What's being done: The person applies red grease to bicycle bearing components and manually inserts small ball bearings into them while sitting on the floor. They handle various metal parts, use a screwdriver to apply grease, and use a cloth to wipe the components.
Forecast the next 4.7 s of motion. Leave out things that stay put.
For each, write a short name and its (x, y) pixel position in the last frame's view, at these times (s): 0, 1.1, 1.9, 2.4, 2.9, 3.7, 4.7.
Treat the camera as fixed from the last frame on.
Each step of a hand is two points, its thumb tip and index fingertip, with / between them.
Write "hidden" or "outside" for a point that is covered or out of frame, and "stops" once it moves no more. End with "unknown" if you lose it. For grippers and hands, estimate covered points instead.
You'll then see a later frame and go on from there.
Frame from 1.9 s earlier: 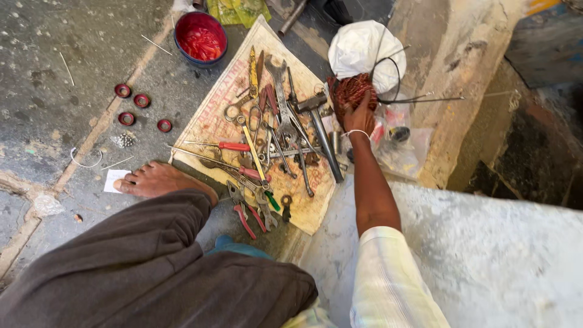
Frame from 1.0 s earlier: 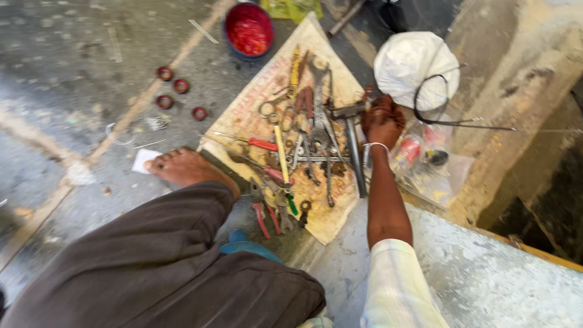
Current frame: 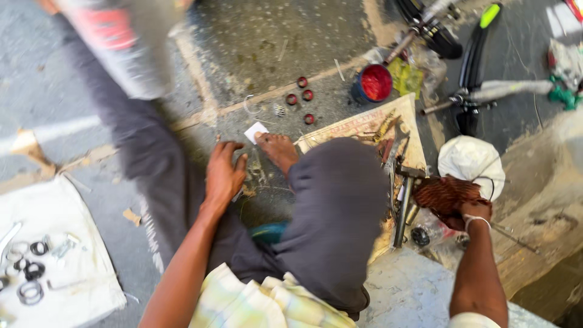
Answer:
bunch of steel ball bearings: (280, 110) (305, 130) (294, 175) (294, 167) (297, 175) (287, 180) (251, 168)
small clear plastic packet: (278, 109) (305, 126) (293, 173) (292, 165) (295, 173) (287, 178) hidden
left hand: (243, 155)/(241, 145) (308, 132)/(298, 125) (290, 166)/(294, 169) (290, 163)/(292, 162) (296, 170)/(299, 172) (289, 165)/(296, 171) (247, 139)/(255, 150)
right hand: (457, 191)/(468, 198) (336, 120)/(335, 102) (301, 170)/(301, 151) (302, 176)/(307, 172) (302, 170)/(307, 169) (295, 178)/(292, 171) (287, 214)/(288, 204)

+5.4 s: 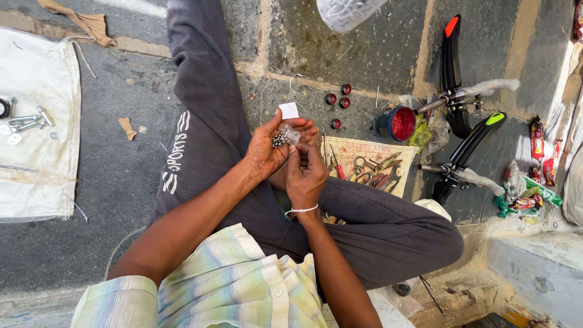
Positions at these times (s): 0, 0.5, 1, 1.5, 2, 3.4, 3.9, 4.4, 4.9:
bunch of steel ball bearings: (278, 140) (274, 142) (284, 134) (262, 146) (253, 143) hidden (286, 104) (291, 102) (270, 106)
small clear plastic packet: (290, 134) (297, 136) (307, 115) stops
left hand: (275, 108)/(303, 121) (275, 118)/(285, 128) (279, 110)/(296, 123) (260, 109)/(265, 129) (256, 115)/(265, 130) (320, 88)/(317, 105) (297, 78)/(304, 94) (299, 79)/(308, 95) (274, 86)/(282, 101)
right hand: (293, 149)/(296, 148) (302, 146)/(301, 146) (321, 142)/(317, 140) (296, 162)/(291, 159) (538, 216)/(529, 211) outside (402, 265)/(404, 274) (390, 245)/(393, 251) (406, 234)/(404, 230)

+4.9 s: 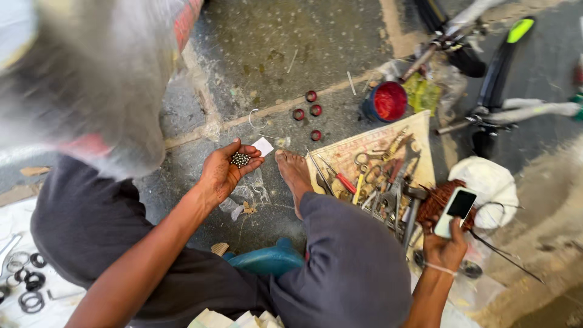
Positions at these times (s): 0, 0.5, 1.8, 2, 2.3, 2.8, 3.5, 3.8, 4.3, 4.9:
bunch of steel ball bearings: (240, 159) (271, 124) (278, 140) (279, 140) (277, 139) (277, 140) (280, 163) (274, 159) stops
pale green keypad phone: (455, 212) (409, 197) (384, 189) (387, 190) (388, 191) (388, 189) (360, 174) (343, 226) (351, 223) (375, 212)
left hand: (235, 138)/(250, 149) (265, 106)/(282, 117) (270, 122)/(288, 131) (270, 122)/(288, 131) (269, 122)/(288, 131) (269, 123)/(287, 132) (274, 146)/(288, 155) (269, 144)/(283, 152) (269, 143)/(283, 152) (274, 145)/(285, 152)
right hand: (456, 220)/(453, 214) (405, 204)/(409, 198) (377, 201)/(384, 192) (376, 201)/(385, 192) (377, 201)/(387, 193) (379, 195)/(385, 190) (348, 183)/(360, 185) (328, 235)/(346, 229) (337, 227)/(360, 226) (371, 209)/(390, 219)

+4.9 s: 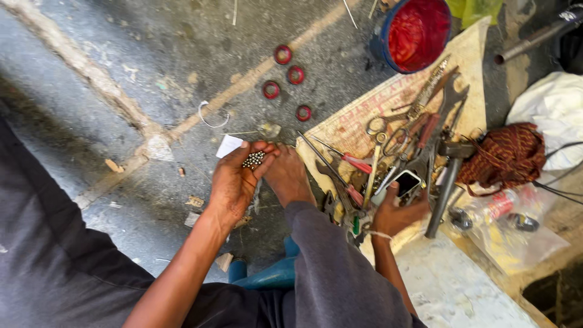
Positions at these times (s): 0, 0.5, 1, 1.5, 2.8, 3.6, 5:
bunch of steel ball bearings: (254, 159) (244, 149) (235, 150) (244, 149) (238, 148) (239, 146) (244, 148)
left hand: (244, 141)/(262, 144) (253, 147)/(258, 136) (246, 146)/(251, 136) (240, 141)/(246, 131) (242, 147)/(246, 137) (244, 144)/(247, 134) (241, 143)/(249, 131)
right hand: (394, 179)/(421, 186) (279, 113)/(256, 125) (270, 113)/(246, 124) (282, 105)/(256, 116) (281, 107)/(256, 118) (284, 105)/(258, 116) (285, 103)/(260, 114)

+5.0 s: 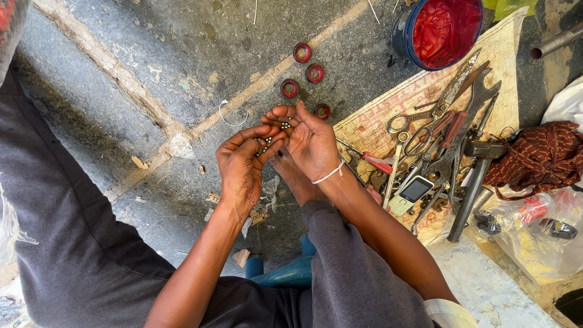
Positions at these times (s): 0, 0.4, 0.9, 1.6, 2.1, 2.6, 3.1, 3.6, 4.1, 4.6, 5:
bunch of steel ball bearings: (263, 146) (259, 145) (261, 149) (265, 152) (257, 150) (272, 157) (287, 140) (299, 137) (310, 131) (310, 126) (312, 125)
red-greased bearing cup: (322, 111) (322, 111) (322, 111) (322, 111) (322, 111) (322, 111) (323, 108) (312, 128) (322, 122) (323, 114) (325, 113)
left hand: (261, 140)/(269, 129) (264, 142)/(268, 133) (260, 140)/(268, 130) (262, 143)/(271, 134) (267, 147)/(272, 138) (268, 145)/(277, 139) (282, 119)/(294, 127) (298, 114)/(304, 120) (308, 108)/(316, 115) (307, 102)/(316, 110) (310, 102)/(318, 108)
right hand: (305, 101)/(279, 112) (299, 103)/(275, 115) (301, 102)/(278, 115) (302, 103)/(280, 115) (298, 105)/(278, 117) (320, 110)/(309, 128) (321, 126)/(326, 98) (335, 130)/(330, 127) (336, 128)/(328, 110) (340, 153)/(326, 116) (338, 151)/(325, 111)

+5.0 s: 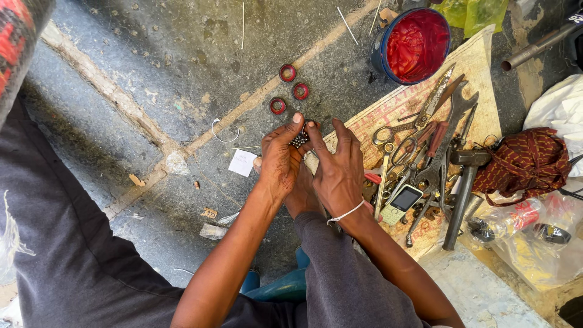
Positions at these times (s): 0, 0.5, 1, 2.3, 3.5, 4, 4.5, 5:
bunch of steel ball bearings: (300, 138) (302, 137) (298, 141) (274, 144) (279, 144) (279, 150) (284, 146) (273, 151)
red-greased bearing cup: (310, 127) (311, 125) (307, 131) (338, 102) stops
left hand: (296, 117)/(305, 123) (298, 118)/(304, 124) (294, 120)/(302, 127) (289, 142)/(295, 135) (285, 141)/(290, 134) (277, 143)/(284, 134) (282, 143)/(287, 136) (288, 145)/(293, 136)
right hand: (326, 162)/(310, 125) (317, 163)/(315, 124) (325, 161)/(310, 129) (316, 119)/(294, 122) (319, 113)/(297, 117) (321, 110)/(299, 116) (323, 111)/(301, 116) (317, 113)/(297, 120)

